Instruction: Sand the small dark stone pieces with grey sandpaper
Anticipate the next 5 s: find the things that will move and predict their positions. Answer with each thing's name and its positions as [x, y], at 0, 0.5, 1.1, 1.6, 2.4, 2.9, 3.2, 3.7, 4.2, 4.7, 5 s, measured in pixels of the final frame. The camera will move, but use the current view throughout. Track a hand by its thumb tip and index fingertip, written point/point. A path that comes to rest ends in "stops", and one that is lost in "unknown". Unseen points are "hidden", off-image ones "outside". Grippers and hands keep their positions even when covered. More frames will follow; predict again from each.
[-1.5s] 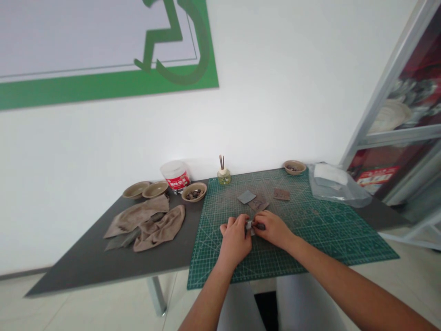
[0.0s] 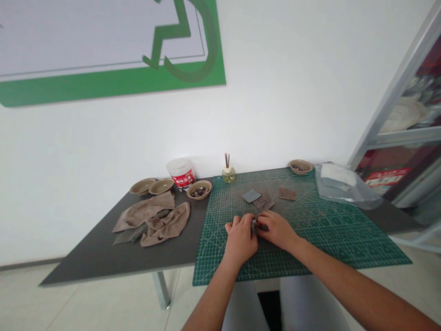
grey sandpaper square: [254, 226] [256, 225] [257, 225] [254, 226] [257, 225] [261, 225] [258, 224] [227, 198] [228, 205] [221, 206] [221, 206]
small dark stone piece: [256, 222] [261, 218] [264, 221] [258, 223] [261, 225] [280, 215] [280, 214] [282, 214] [282, 216] [274, 213] [257, 206]
left hand: [253, 232]/[257, 222] [253, 232]/[257, 222] [253, 231]/[257, 221] [253, 232]/[257, 222] [253, 232]/[257, 223] [261, 231]/[259, 221] [258, 232]/[257, 222] [225, 203]/[227, 201] [231, 208]/[231, 202] [255, 205]/[256, 201] [259, 207]/[259, 209]
right hand: [259, 228]/[259, 226] [260, 223]/[261, 222] [261, 229]/[262, 228] [261, 231]/[262, 229] [262, 228]/[262, 229] [281, 218]/[279, 213] [281, 221]/[277, 215] [283, 220]/[280, 217] [283, 220]/[280, 217] [275, 215]/[273, 213] [260, 209]/[259, 207]

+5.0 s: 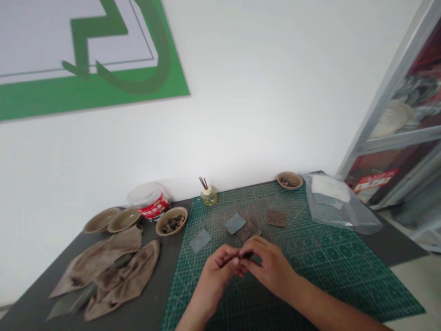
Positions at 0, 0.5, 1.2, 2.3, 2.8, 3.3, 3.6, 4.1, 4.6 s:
small dark stone piece: [238, 257] [206, 266] [201, 290] [198, 291] [192, 273] [229, 247] [236, 248] [230, 253] [214, 270]
bundle of reed sticks: [204, 183] [204, 183] [203, 183] [206, 184] [218, 177] [260, 226] [268, 227] [265, 233] [234, 187]
left hand: [241, 259]/[242, 258] [209, 269]/[210, 260] [199, 296]/[201, 292] [201, 301]/[199, 287] [196, 280]/[193, 270] [234, 253]/[229, 243] [240, 255]/[235, 243] [236, 260]/[230, 249] [219, 278]/[214, 267]
right hand: [242, 262]/[241, 259] [216, 202]/[223, 187] [198, 185]/[200, 188] [202, 184]/[205, 185] [217, 171]/[219, 172] [272, 215]/[268, 216] [280, 216]/[275, 218] [276, 220]/[272, 221] [239, 180]/[239, 181]

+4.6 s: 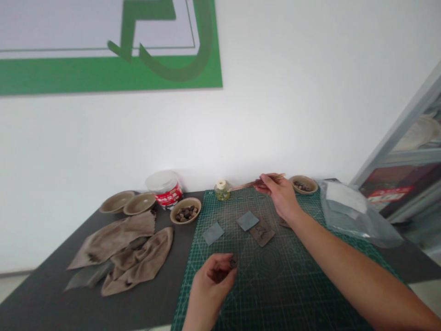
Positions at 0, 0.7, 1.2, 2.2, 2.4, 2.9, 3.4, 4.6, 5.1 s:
small dark stone piece: [233, 262] [217, 271] [213, 271] [210, 265] [220, 259] [272, 260] [290, 256] hidden hidden
bundle of reed sticks: [256, 183] [231, 176] [223, 169] [222, 176] stops
left hand: [238, 270]/[233, 259] [219, 279]/[218, 267] [215, 279]/[214, 268] [213, 274]/[210, 263] [224, 268]/[219, 256] [279, 272]/[271, 262] [294, 269]/[286, 257] [220, 259]/[219, 252] [189, 211]/[191, 207]
right hand: [265, 176]/[262, 178] [233, 173]/[233, 174] [221, 165]/[223, 168] [219, 189]/[226, 178] [231, 233]/[230, 220] [275, 272]/[271, 256] [295, 256]/[291, 246] [299, 186]/[301, 185] [298, 185]/[302, 185]

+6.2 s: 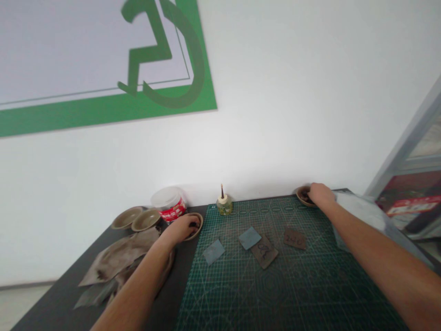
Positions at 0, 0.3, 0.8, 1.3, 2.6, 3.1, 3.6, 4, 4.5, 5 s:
small dark stone piece: hidden hidden hidden [208, 234] [249, 292] [253, 290] [255, 294] [256, 300] [261, 293] [252, 227]
worn brownish sandpaper piece: [295, 239] [295, 239] [295, 239] [295, 239] [295, 239] [295, 239] [295, 239] [295, 239] [297, 230] [266, 217]
right hand: [310, 193]/[312, 192] [310, 193]/[314, 191] [308, 193]/[315, 193] [314, 223]/[306, 216] unknown

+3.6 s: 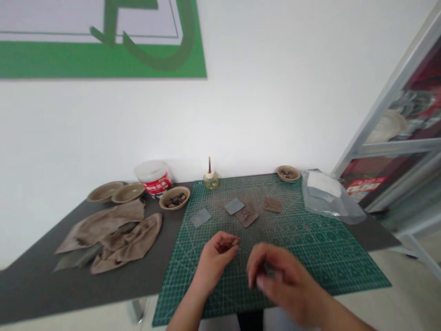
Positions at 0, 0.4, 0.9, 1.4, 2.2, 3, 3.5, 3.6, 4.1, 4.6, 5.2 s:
small dark stone piece: [236, 242] [236, 246] [241, 240] [236, 194] [233, 196] [233, 197] [232, 192] [232, 192] [231, 191] [235, 194] [234, 195]
worn brownish sandpaper piece: [273, 205] [273, 205] [274, 197] [248, 186] [237, 195] [235, 195] [244, 193] [245, 193] [243, 192] [246, 193] [238, 194]
left hand: [239, 248]/[236, 242] [240, 252]/[238, 246] [243, 245]/[242, 239] [238, 197]/[236, 194] [235, 200]/[235, 199] [236, 199]/[235, 196] [234, 195]/[231, 191] [234, 194]/[231, 189] [232, 194]/[233, 189] [237, 196]/[235, 192] [235, 198]/[234, 200]
right hand: [258, 286]/[252, 289] [277, 217]/[278, 200] [272, 201]/[275, 203] [248, 189]/[247, 188] [240, 201]/[232, 194] [242, 201]/[234, 190] [245, 191]/[243, 190] [246, 192]/[245, 190] [244, 194]/[245, 192] [244, 196]/[243, 194] [242, 201]/[233, 190]

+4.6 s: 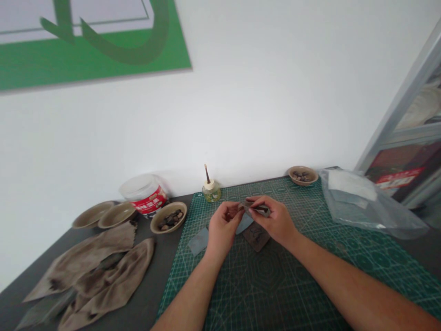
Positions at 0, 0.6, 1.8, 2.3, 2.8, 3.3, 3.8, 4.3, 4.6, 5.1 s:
worn brownish sandpaper piece: [255, 208] [245, 209] [241, 209] [244, 210] [244, 209] [252, 210] [261, 204] [255, 205] [254, 206] [253, 209]
left hand: [244, 212]/[240, 206] [242, 214]/[240, 216] [243, 215]/[240, 220] [243, 215]/[239, 220] [244, 216]/[240, 219] [241, 213]/[234, 216] [247, 213]/[241, 206] [249, 218]/[246, 213] stops
right hand: [253, 212]/[251, 209] [250, 218]/[238, 204] [250, 220]/[236, 205] [251, 219]/[238, 204] [251, 219]/[239, 203] [250, 214]/[247, 210] [256, 211]/[257, 208] [251, 213]/[248, 209] [252, 215]/[248, 213] [252, 216]/[247, 214]

